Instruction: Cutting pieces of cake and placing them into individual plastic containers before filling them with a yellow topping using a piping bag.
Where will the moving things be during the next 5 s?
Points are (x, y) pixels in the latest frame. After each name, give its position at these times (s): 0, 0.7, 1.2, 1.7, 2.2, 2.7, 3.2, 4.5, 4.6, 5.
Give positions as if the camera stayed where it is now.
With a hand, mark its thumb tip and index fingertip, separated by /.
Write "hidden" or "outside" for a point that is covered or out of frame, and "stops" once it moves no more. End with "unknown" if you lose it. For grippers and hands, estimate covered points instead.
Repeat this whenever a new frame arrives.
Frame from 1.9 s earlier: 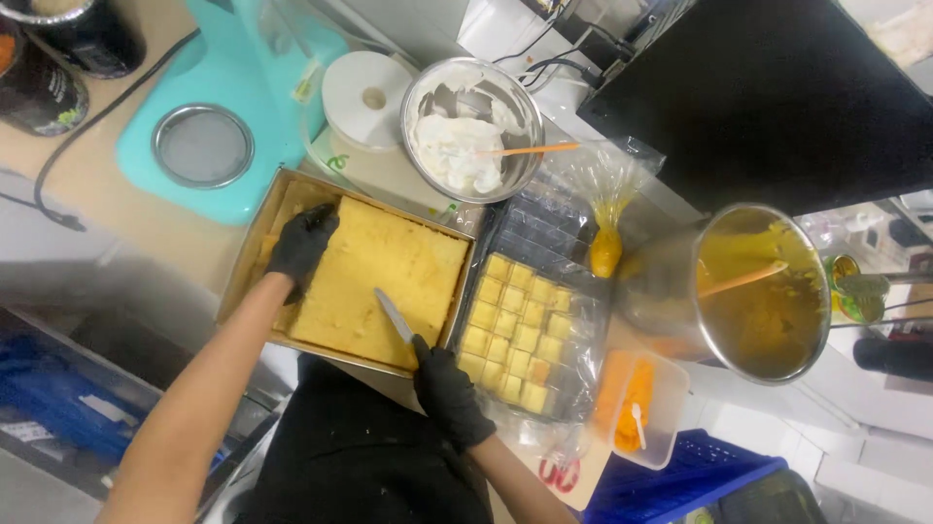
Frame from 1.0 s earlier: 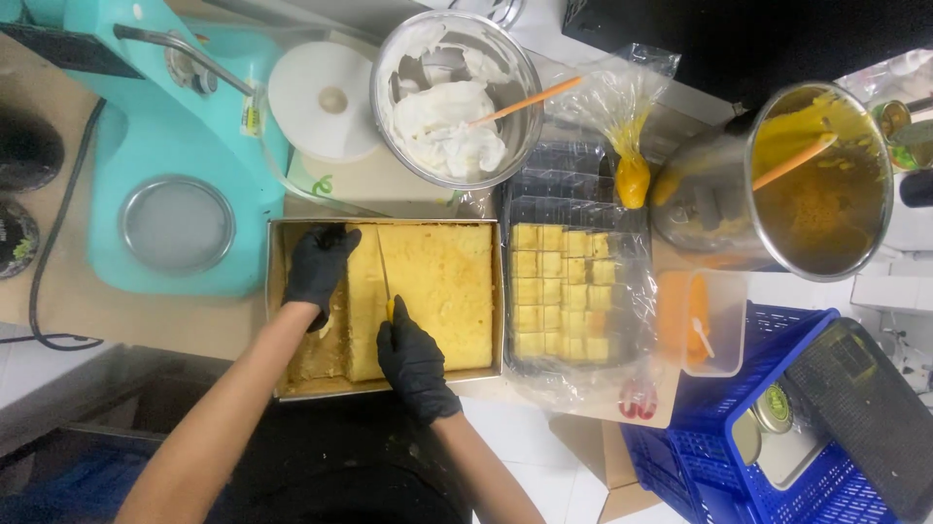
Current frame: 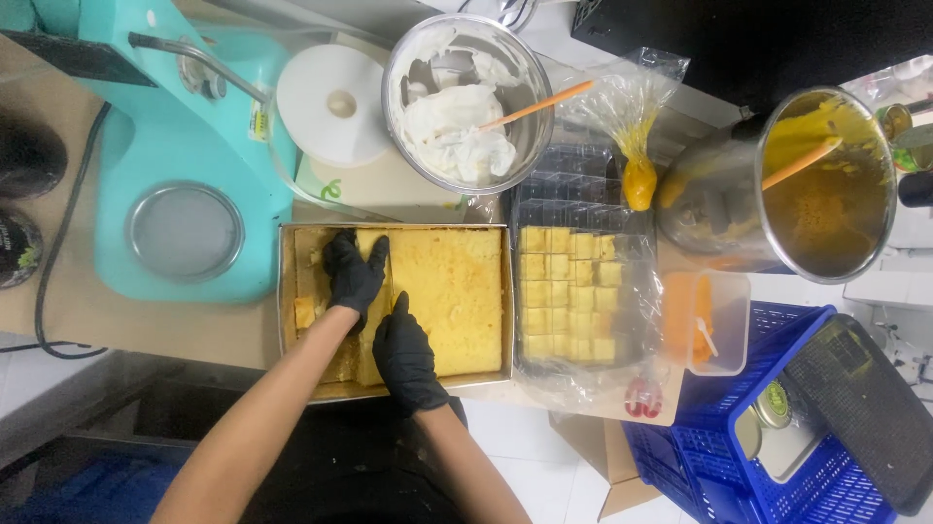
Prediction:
knife with yellow handle: (392, 297) (391, 299) (393, 336) (387, 349) (391, 378) (399, 397) (399, 388) (521, 368) (532, 365) (577, 377)
long curved strip of sponge cake: (375, 314) (375, 314) (375, 314) (375, 314) (375, 314) (375, 314) (375, 314) (380, 327) (382, 331) (405, 338)
left hand: (386, 236)/(355, 234) (384, 234)/(350, 229) (376, 240)/(347, 232) (376, 254)/(344, 233) (380, 319)/(355, 281) (383, 318)/(357, 282) (385, 321)/(359, 293) (393, 331)/(383, 269) (389, 333)/(382, 272) (407, 359)/(406, 281)
right hand: (387, 323)/(406, 297) (385, 329)/(406, 301) (389, 372)/(409, 338) (398, 354)/(372, 398) (392, 412)/(404, 383) (412, 408)/(417, 412) (422, 326)/(419, 339) (544, 382)/(549, 404) (554, 375)/(540, 385) (602, 394)/(577, 380)

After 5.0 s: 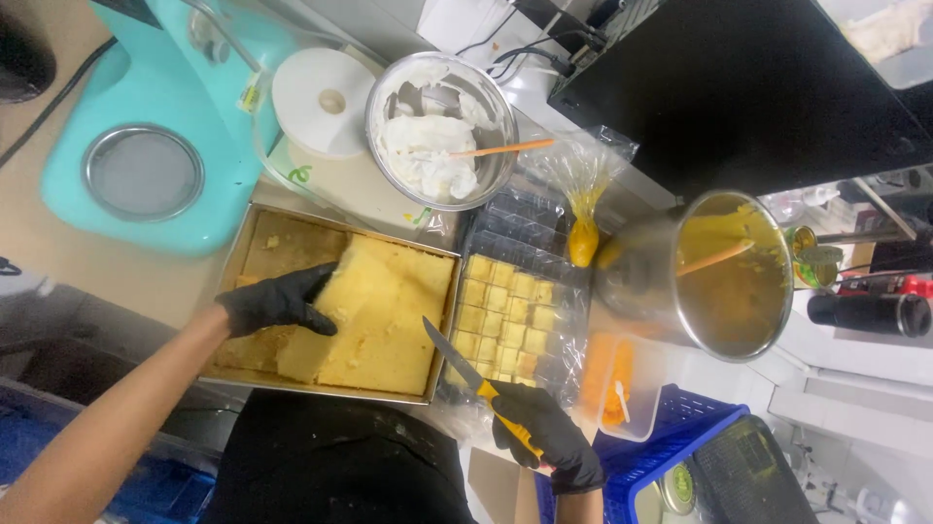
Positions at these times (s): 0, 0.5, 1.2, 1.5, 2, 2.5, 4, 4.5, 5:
knife with yellow handle: (483, 387) (506, 386) (485, 363) (455, 349) (444, 353) (440, 352) (423, 354) (437, 358) (432, 346)
long curved strip of sponge cake: (329, 310) (343, 292) (313, 272) stops
flat strip of sponge cake: hidden hidden (391, 289) (399, 285) (383, 313) (377, 316) (359, 327) (373, 323) (380, 328)
left hand: (327, 336)/(349, 268) (397, 318)/(411, 250) (374, 292)/(371, 247) (402, 301)/(392, 270) (410, 312)/(414, 294) (407, 309)/(409, 299) (376, 320)/(381, 310) (378, 314)/(388, 305) (390, 320)/(396, 314)
right hand: (500, 406)/(483, 393) (516, 410)/(500, 391) (493, 385)/(482, 365) (455, 364)/(461, 342) (441, 368)/(444, 347) (440, 367)/(441, 352) (423, 369)/(425, 352) (435, 372)/(435, 355) (430, 360)/(431, 347)

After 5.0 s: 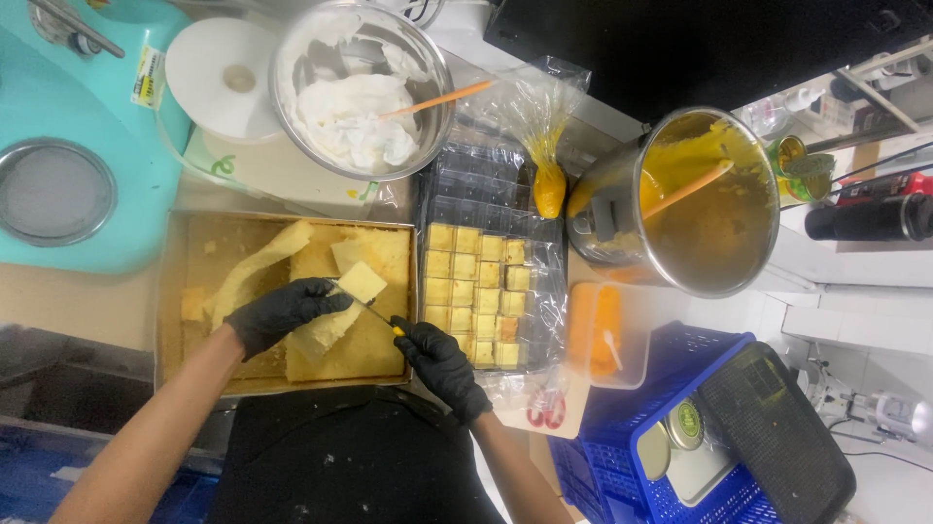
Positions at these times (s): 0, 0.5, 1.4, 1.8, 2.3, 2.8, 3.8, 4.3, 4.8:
knife with yellow handle: (394, 326) (400, 341) (396, 345) (388, 339) (396, 347) (388, 355) (388, 352) (407, 364) (378, 302)
flat strip of sponge cake: (334, 316) (313, 333) (323, 320) (325, 343) (286, 341) (304, 330) (310, 346) (302, 343) hidden
square cake piece: hidden hidden hidden hidden hidden hidden hidden (316, 295) (351, 302)
left hand: (340, 306)/(351, 298) (332, 314)/(326, 313) (328, 317)/(335, 296) (340, 320)/(345, 315) (307, 325)/(311, 314) (305, 323)/(316, 298) (314, 338)/(324, 325) (297, 304)/(318, 321) (346, 316)/(340, 293)
right hand: (393, 341)/(393, 326) (404, 357)/(403, 344) (400, 358)/(397, 341) (392, 354)/(389, 339) (400, 364)/(399, 348) (394, 370)/(387, 353) (402, 366)/(395, 348) (419, 385)/(409, 361) (392, 345)/(403, 310)

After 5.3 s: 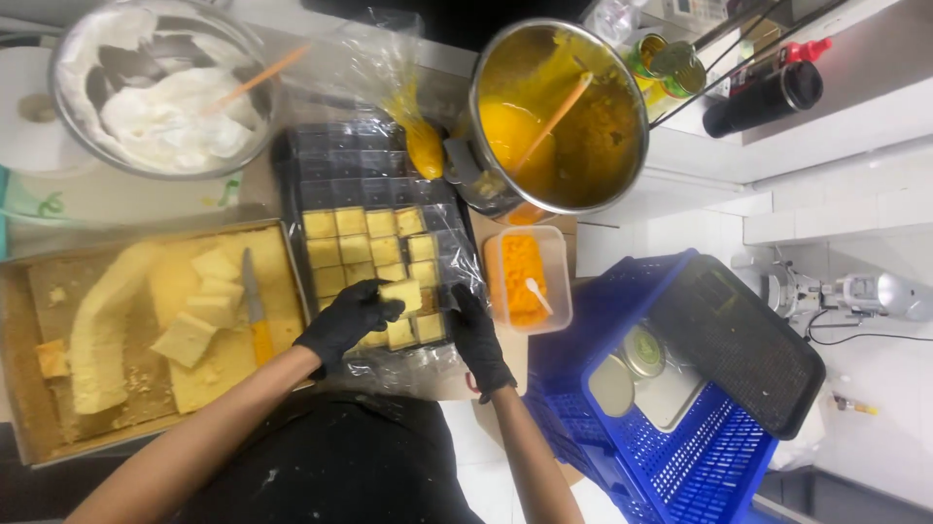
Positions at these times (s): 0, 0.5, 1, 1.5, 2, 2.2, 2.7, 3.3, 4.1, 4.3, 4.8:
square cake piece: (401, 297) (456, 315) (461, 314) (466, 313) hidden hidden hidden hidden (451, 322) stops
square cake piece: (184, 341) (184, 341) (184, 341) (184, 341) (184, 341) (184, 341) hidden hidden (393, 302) (448, 295) (450, 293)
left hand: (392, 305)/(388, 283) (457, 317)/(444, 308) (459, 318)/(446, 310) (447, 318)/(457, 299) (434, 320)/(439, 298) (402, 327)/(403, 305) (215, 347)/(154, 307) (205, 352)/(138, 318) (400, 313)/(388, 281) (450, 300)/(445, 281) (452, 289)/(448, 276)
right hand: (449, 314)/(453, 288) (471, 333)/(479, 310) (466, 328)/(477, 302) (450, 323)/(473, 300) (444, 322)/(449, 317) (439, 323)/(444, 318) (452, 328)/(458, 325) (441, 324)/(441, 318) (461, 306)/(467, 289) (464, 306)/(473, 287) (460, 298)/(462, 283)

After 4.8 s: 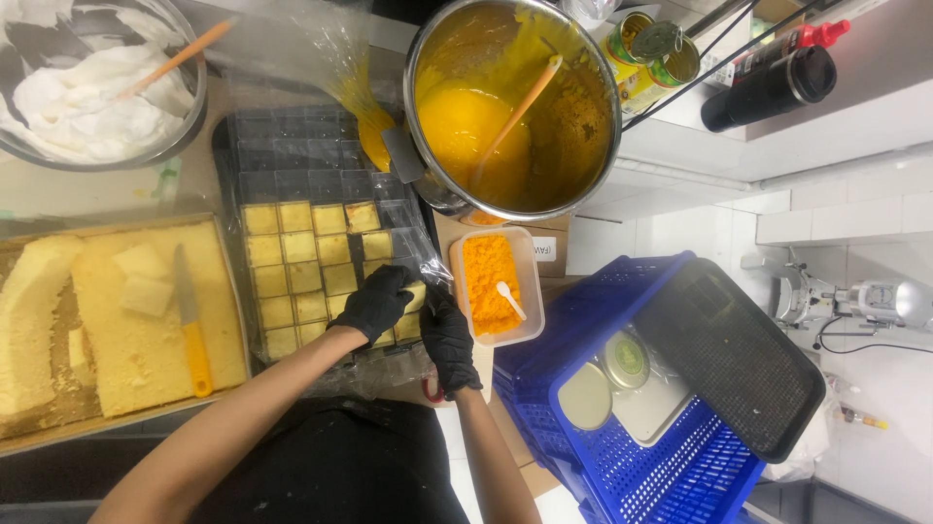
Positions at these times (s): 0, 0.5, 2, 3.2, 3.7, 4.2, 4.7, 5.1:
square cake piece: (147, 297) (147, 297) (147, 297) (408, 276) (416, 275) (412, 271) (407, 273) (402, 275)
left hand: (414, 292)/(412, 277) (410, 293)/(410, 267) (135, 324)/(112, 302) (411, 292)/(411, 254) (418, 282)/(416, 249) (413, 286)/(409, 261) (419, 295)/(409, 269) (411, 305)/(400, 270)
right hand: (422, 302)/(427, 285) (409, 309)/(430, 282) (393, 303)/(394, 296) (421, 290)/(438, 269) (417, 289)/(429, 269) (414, 271)/(427, 264) (409, 273)/(423, 256) (403, 270)/(420, 255)

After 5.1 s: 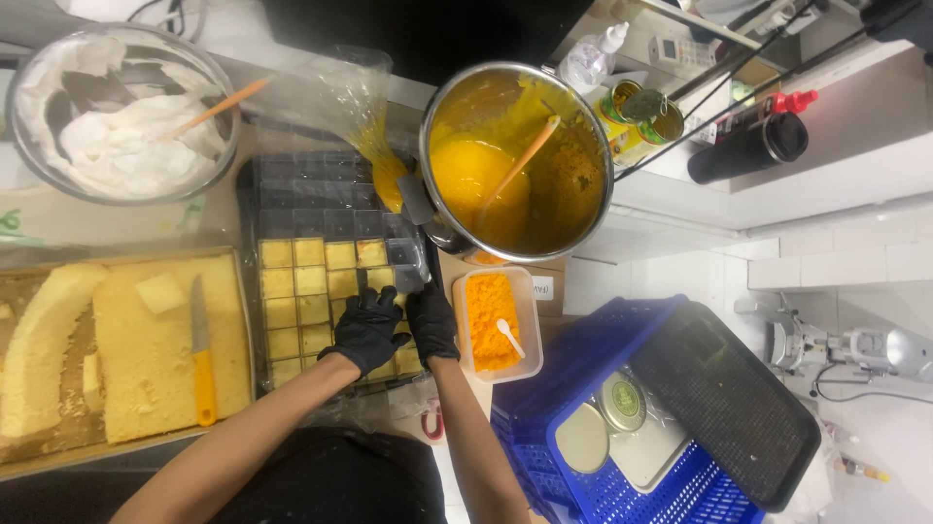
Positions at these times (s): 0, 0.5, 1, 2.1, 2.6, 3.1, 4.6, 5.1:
square cake piece: (160, 294) (160, 294) (160, 294) (396, 279) (397, 278) (401, 271) hidden (384, 279)
left hand: (411, 334)/(401, 299) (254, 271)/(225, 229) (166, 313)/(142, 291) (400, 291)/(393, 255) (397, 286)/(392, 259) (404, 283)/(402, 267) (256, 361)/(258, 338) (296, 430)/(295, 415)
right hand: (405, 299)/(422, 286) (395, 305)/(416, 301) (405, 298)/(407, 274) (431, 277)/(426, 271) (400, 277)/(410, 264) (397, 276)/(411, 268) (392, 276)/(418, 273) (350, 353)/(350, 338)

